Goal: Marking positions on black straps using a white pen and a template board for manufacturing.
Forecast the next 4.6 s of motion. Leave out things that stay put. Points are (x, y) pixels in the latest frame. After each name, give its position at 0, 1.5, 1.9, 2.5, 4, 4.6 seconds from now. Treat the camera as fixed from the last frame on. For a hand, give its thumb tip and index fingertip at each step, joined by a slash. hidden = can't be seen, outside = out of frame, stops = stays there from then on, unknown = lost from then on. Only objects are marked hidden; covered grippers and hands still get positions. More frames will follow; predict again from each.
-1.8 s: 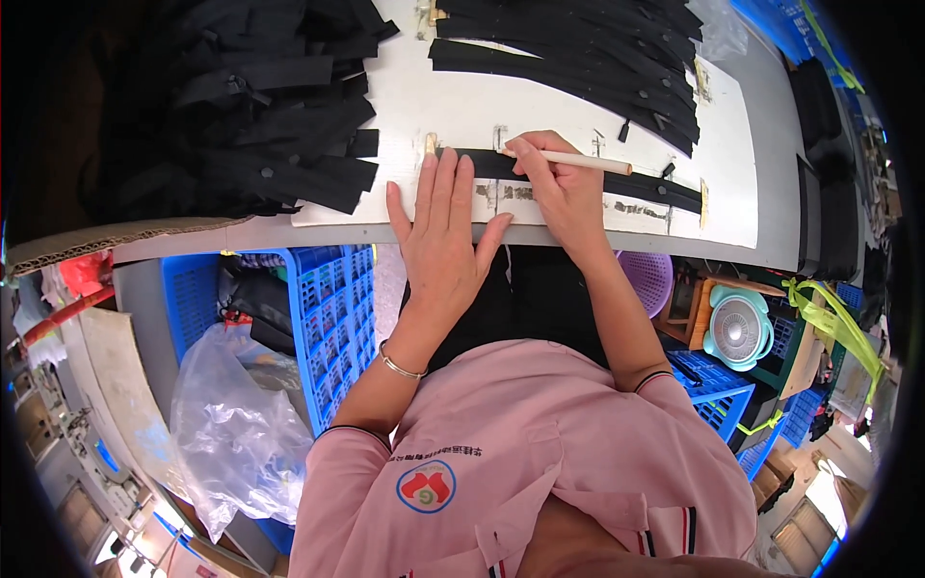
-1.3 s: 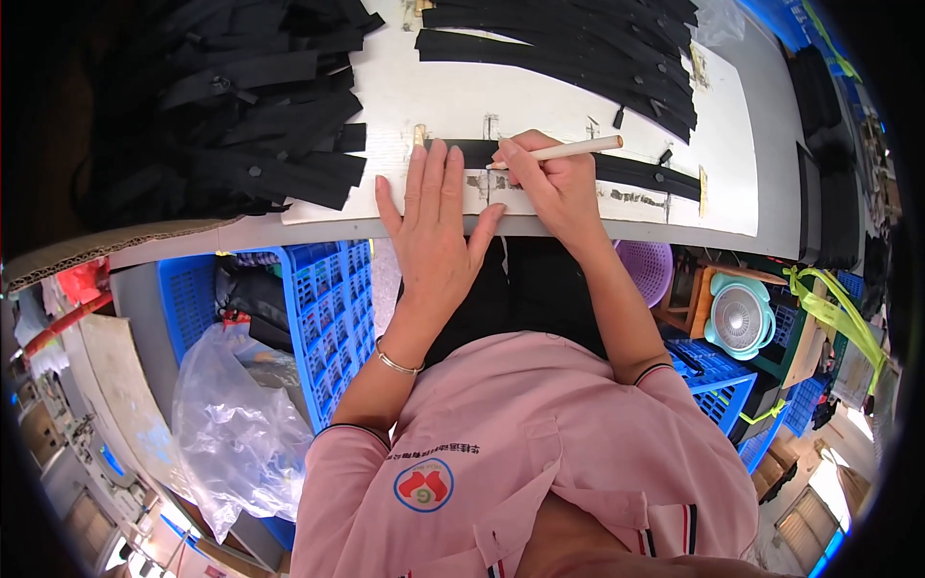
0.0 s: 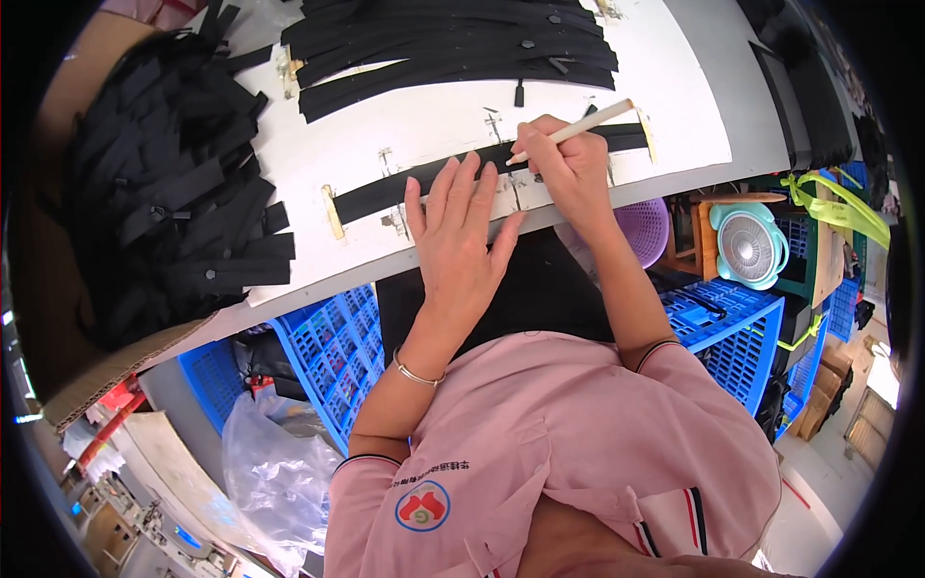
white marking pen: (572, 130) (639, 123) (643, 124) (668, 136) (600, 208) (640, 191)
black strap: hidden hidden hidden hidden (401, 194) (493, 167)
left hand: (514, 217)/(490, 170) (581, 153)/(581, 141) (582, 151)/(582, 141) (568, 181)/(562, 142) (497, 172)/(487, 139) (425, 230)/(392, 188)
right hand: (529, 127)/(516, 145) (606, 111)/(596, 123) (611, 117)/(601, 133) (635, 122)/(619, 135) (563, 162)/(566, 131) (621, 165)/(629, 132)

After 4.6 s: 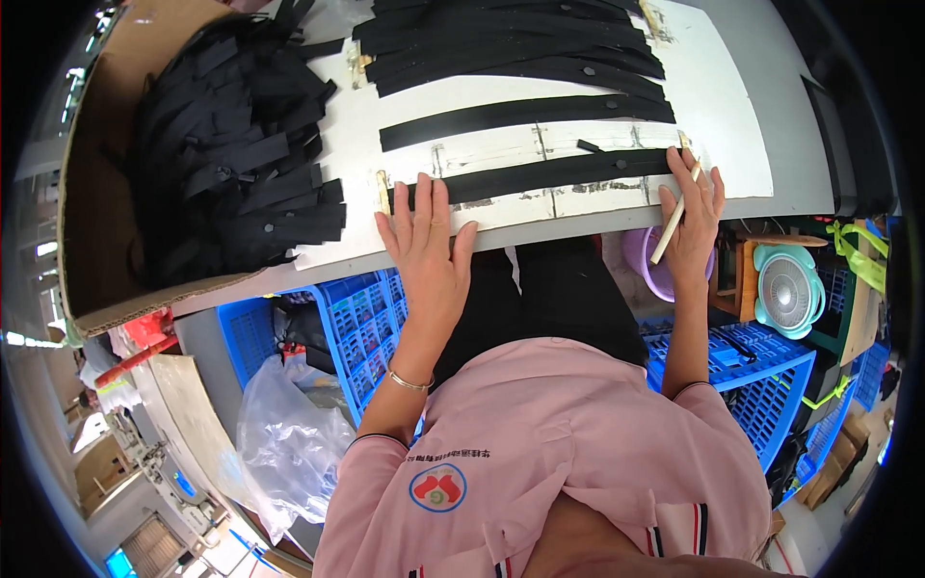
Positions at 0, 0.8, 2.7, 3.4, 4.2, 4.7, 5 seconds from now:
white marking pen: (676, 214) (534, 167) (615, 156) (609, 162) (645, 232) (651, 227) (706, 180)
left hand: (467, 226)/(441, 182) (468, 225)/(434, 185) (486, 220)/(451, 175) (537, 187)/(537, 177) (528, 187)/(529, 174) (619, 174)/(621, 164) (620, 173)/(621, 164)
right hand: (660, 187)/(670, 154) (485, 161)/(469, 153) (568, 144)/(559, 155) (562, 158)/(558, 172) (632, 191)/(642, 160) (633, 190)/(649, 158) (667, 151)/(662, 141)

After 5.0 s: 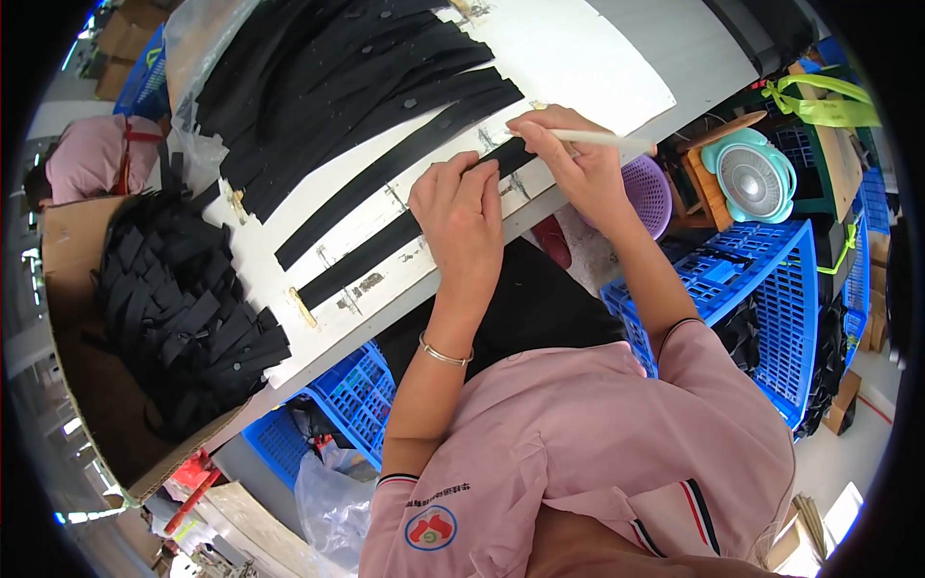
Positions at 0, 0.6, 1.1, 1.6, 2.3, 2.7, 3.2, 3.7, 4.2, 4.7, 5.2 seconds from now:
white marking pen: (581, 137) (550, 128) (550, 126) (567, 136) (584, 140) (579, 119) (576, 104) (571, 108) (576, 109) stops
black strap: (412, 224) (412, 224) (412, 224) (354, 85) hidden hidden hidden hidden hidden hidden hidden
stack of black straps: (332, 90) (332, 90) (332, 90) (313, 61) (271, 37) (261, 53) stops
right hand: (524, 134)/(516, 126) (505, 136)/(509, 141) (510, 142)/(516, 154) (520, 144)/(521, 160) (537, 147)/(539, 165) (537, 121)/(535, 142) (535, 109)/(534, 127) stops

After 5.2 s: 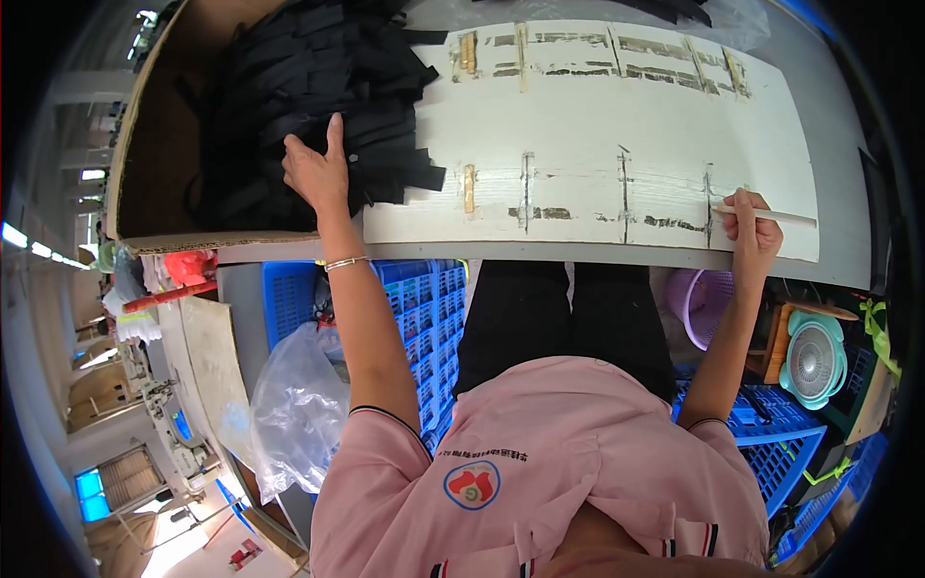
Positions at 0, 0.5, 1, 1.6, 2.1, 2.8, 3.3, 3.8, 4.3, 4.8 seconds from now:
white marking pen: (766, 214) (764, 217) (766, 212) (492, 226) (489, 194) (778, 263) (775, 266) (746, 280) (739, 262) (644, 190)
large heap of black straps: (315, 118) (316, 116) (331, 131) (330, 142) (338, 131) stops
black strap: hidden hidden hidden hidden (368, 176) (626, 183) (622, 198) (620, 195) stops
left hand: (338, 119)/(303, 138) (337, 114)/(309, 140) (355, 110)/(335, 136) (375, 112)/(341, 127) (432, 183)/(398, 164) (571, 232)/(543, 174) (551, 246)/(523, 193) (534, 241)/(507, 190) (539, 240)/(511, 187) (553, 243)/(519, 191)
right hand: (738, 193)/(727, 200) (737, 194)/(726, 199) (737, 188)/(724, 187) (472, 215)/(467, 193) (477, 184)/(471, 163) (754, 232)/(756, 214) (755, 232)/(756, 209) (739, 243)/(748, 226) (730, 234)/(740, 212) (598, 170)/(584, 161)

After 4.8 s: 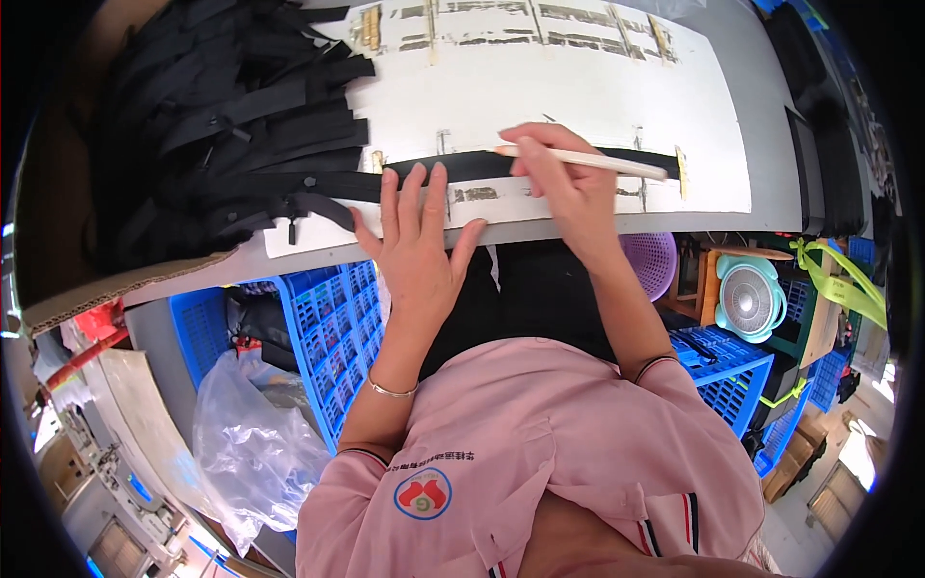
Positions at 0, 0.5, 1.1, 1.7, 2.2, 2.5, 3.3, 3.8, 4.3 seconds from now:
white marking pen: (581, 159) (522, 150) (514, 154) (624, 154) (612, 152) (609, 151) (659, 167) (689, 167) (682, 167)
left hand: (477, 224)/(436, 172) (484, 220)/(436, 168) (483, 222)/(435, 171) (480, 224)/(431, 172) (495, 212)/(466, 162) (540, 173)/(536, 159) (533, 172)/(530, 162) (601, 171)/(601, 162) unknown
right hand: (530, 142)/(511, 132) (467, 148)/(464, 149) (465, 161)/(461, 168) (575, 140)/(563, 146) (567, 135)/(563, 144) (566, 135)/(562, 145) (618, 154)/(603, 164) (659, 146)/(644, 152) (651, 146)/(642, 151)

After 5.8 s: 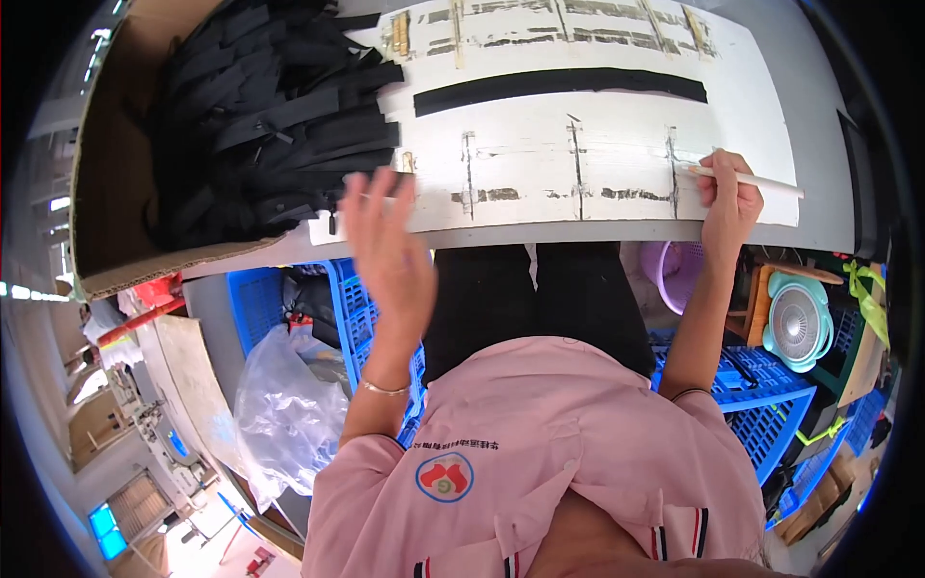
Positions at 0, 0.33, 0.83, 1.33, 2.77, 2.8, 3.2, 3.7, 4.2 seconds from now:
white marking pen: (743, 178) (746, 178) (663, 228) (713, 232) (534, 146) (535, 146) (535, 148) (555, 154) (642, 141)
black strap: hidden (303, 186) (508, 179) (569, 168) (567, 159) stops
left hand: (400, 224)/(417, 184) (390, 171)/(385, 171) (613, 198)/(618, 164) (521, 230)/(499, 178) (512, 209)/(459, 160) (513, 209)/(460, 159) (511, 210)/(459, 159) stops
right hand: (718, 154)/(702, 158) (713, 153)/(698, 153) (646, 189)/(661, 154) (705, 195)/(712, 171) (487, 146)/(486, 146) (487, 147)/(485, 146) (490, 155)/(486, 164) (513, 157)/(505, 168) (597, 129)/(590, 140)

